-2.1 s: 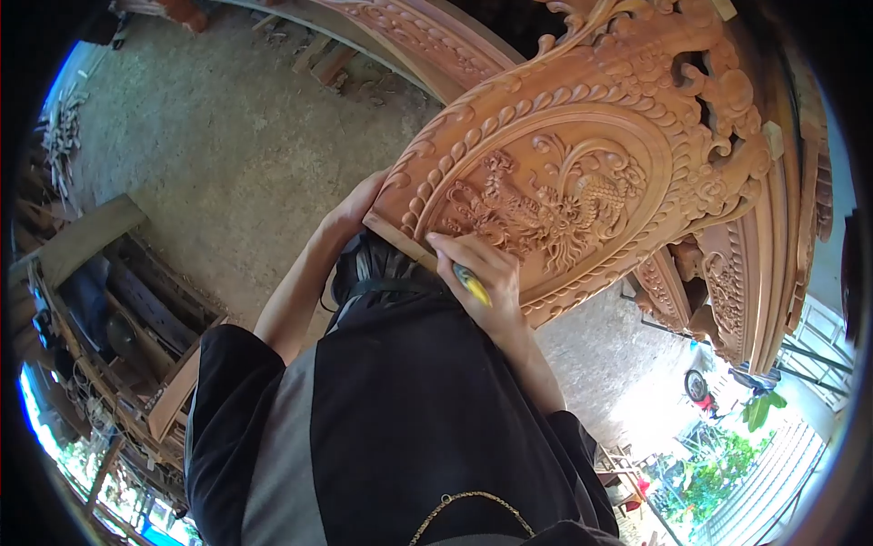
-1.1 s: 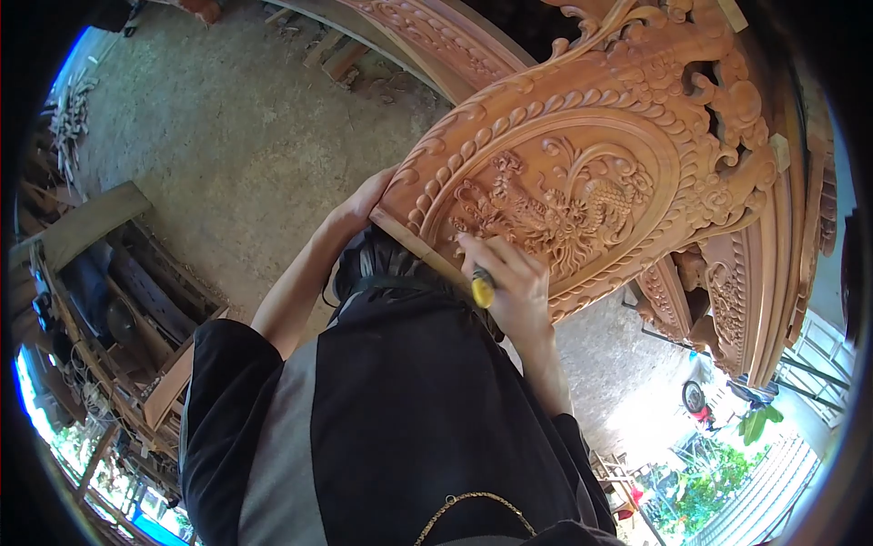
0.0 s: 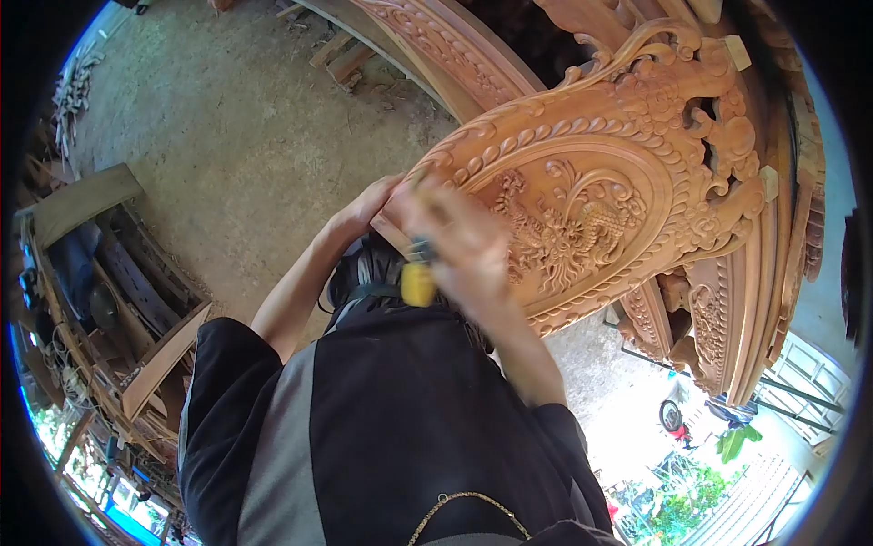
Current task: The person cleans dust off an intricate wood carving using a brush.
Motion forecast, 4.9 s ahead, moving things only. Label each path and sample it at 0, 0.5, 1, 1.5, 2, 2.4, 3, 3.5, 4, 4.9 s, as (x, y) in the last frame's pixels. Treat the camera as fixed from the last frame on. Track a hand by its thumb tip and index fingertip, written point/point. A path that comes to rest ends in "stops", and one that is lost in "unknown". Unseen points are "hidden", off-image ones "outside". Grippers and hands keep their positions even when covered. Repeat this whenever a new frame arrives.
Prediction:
carved wooden dragon panel: (587, 191) (584, 194) (586, 193) (590, 191) (595, 204) (578, 187) (581, 193) (580, 191) (567, 181) (596, 190)
yellow-handled paintbrush: (420, 251) (386, 246) (389, 251) (471, 187) (621, 164) (490, 150) (714, 134) (385, 247) (729, 200) (629, 305)
left hand: (409, 184)/(425, 190) (415, 188)/(427, 192) (413, 197)/(426, 193) (415, 186)/(427, 188) (404, 170)/(421, 182) (398, 174)/(414, 179) (402, 156)/(422, 166) (396, 170)/(411, 162) (392, 160)/(411, 161) (449, 131)/(454, 123)
right hand: (430, 219)/(417, 198) (404, 232)/(393, 209) (398, 246)/(388, 221) (469, 181)/(479, 139) (607, 138)/(615, 128) (513, 144)/(508, 109) (710, 104)/(714, 93) (394, 235)/(387, 208) (731, 171)/(738, 162) (639, 282)/(624, 276)

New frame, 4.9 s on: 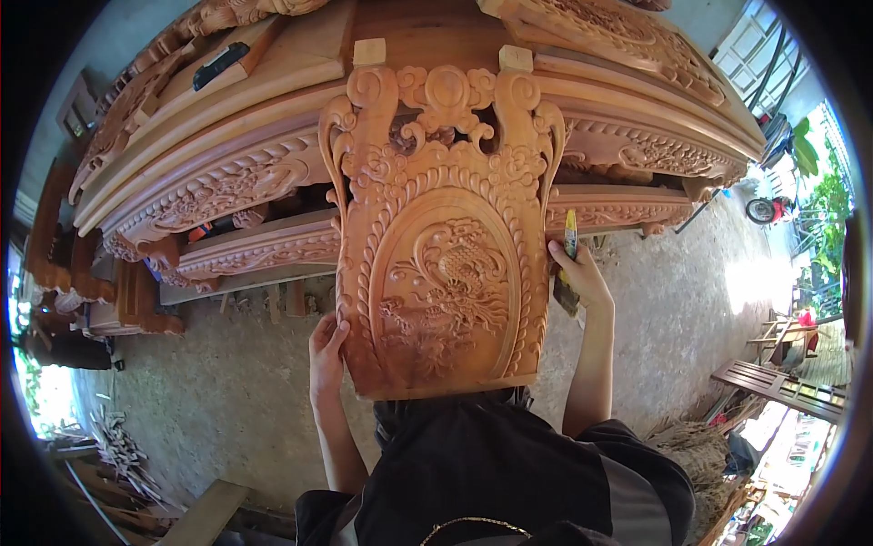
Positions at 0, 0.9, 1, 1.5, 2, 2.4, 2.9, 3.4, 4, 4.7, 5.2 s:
carved wooden dragon panel: (446, 243) (444, 244) (444, 243) (444, 249) (422, 244) (378, 260) (368, 272) (372, 272) (422, 242) (444, 297) (473, 268)
yellow-handled paintbrush: (569, 259) (551, 266) (550, 259) (552, 260) (526, 240) (475, 243) (448, 260) (410, 272) (512, 379) (545, 363) (608, 285)
left hand: (344, 323)/(344, 312) (338, 296)/(351, 307) (338, 299)/(351, 317) (335, 322)/(346, 330) (348, 365)/(340, 359) (319, 406)/(304, 398) (339, 444)/(322, 433) (428, 460)/(379, 469) (476, 425)/(438, 433) (503, 430)/(470, 395) (360, 344)/(365, 338)
right hand: (551, 241)/(545, 247) (537, 256)/(537, 266) (536, 257)/(538, 267) (536, 255)/(537, 264) (512, 233)/(515, 245) (461, 237)/(463, 255) (433, 250)/(431, 270) (397, 256)/(386, 276) (491, 421)/(470, 346) (508, 362)/(498, 339) (577, 299)/(562, 276)

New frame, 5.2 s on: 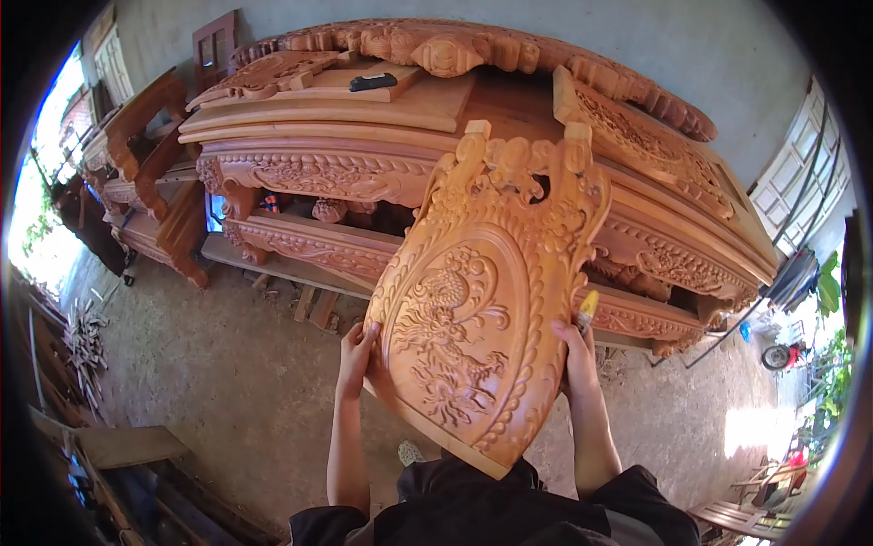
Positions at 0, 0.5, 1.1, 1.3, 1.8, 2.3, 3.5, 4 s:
carved wooden dragon panel: (484, 287) (476, 281) (489, 280) (487, 275) (498, 285) (511, 293) (478, 269) (481, 275)
yellow-handled paintbrush: (584, 319) (593, 308) (592, 301) (594, 306) (602, 320) (608, 332) (569, 311) (572, 308)
left hand: (374, 323)/(379, 326) (379, 332)/(367, 334) (398, 345)/(385, 354) (384, 340)/(384, 352) (383, 208)/(377, 190) (431, 164)/(409, 135) (383, 287)/(391, 289) (393, 294)/(400, 297)
right hand: (556, 321)/(550, 308) (573, 304)/(574, 295) (575, 294)/(576, 294) (569, 304)/(572, 295) (574, 319)/(585, 309) (582, 334)/(594, 328) (552, 295)/(552, 300) (557, 295)/(556, 308)

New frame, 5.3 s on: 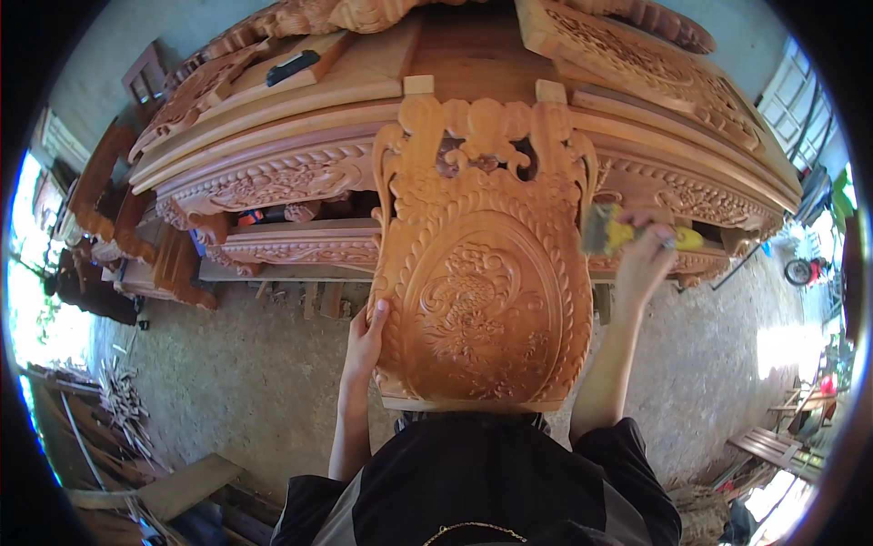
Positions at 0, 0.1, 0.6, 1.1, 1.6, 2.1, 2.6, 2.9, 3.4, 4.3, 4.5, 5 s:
yellow-handled paintbrush: (638, 233) (613, 215) (595, 194) (592, 209) (613, 247) (590, 221) (585, 220) (612, 212) (622, 258) (617, 172) (603, 164) (570, 132)
right hand: (658, 215)/(633, 227) (637, 200)/(621, 216) (572, 192)/(578, 201) (575, 190)/(581, 202) (598, 226)/(605, 239) (563, 219)/(579, 222) (564, 228)/(581, 230) (591, 210)/(599, 218) (613, 240)/(618, 243) (602, 162)/(605, 172) (582, 157)/(588, 170) (556, 117)/(569, 132)

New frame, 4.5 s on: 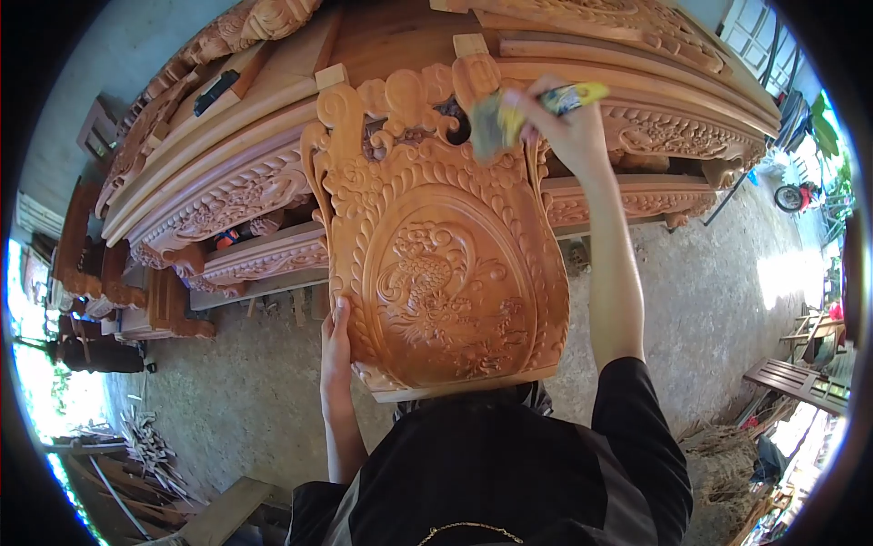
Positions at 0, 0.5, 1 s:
yellow-handled paintbrush: (536, 109) (491, 83) (450, 86)
left hand: (339, 299)/(355, 295) (341, 299)/(359, 298) (345, 333)/(366, 319)
right hand: (510, 107)/(521, 119) (471, 70)/(491, 83) (431, 74)/(451, 79)

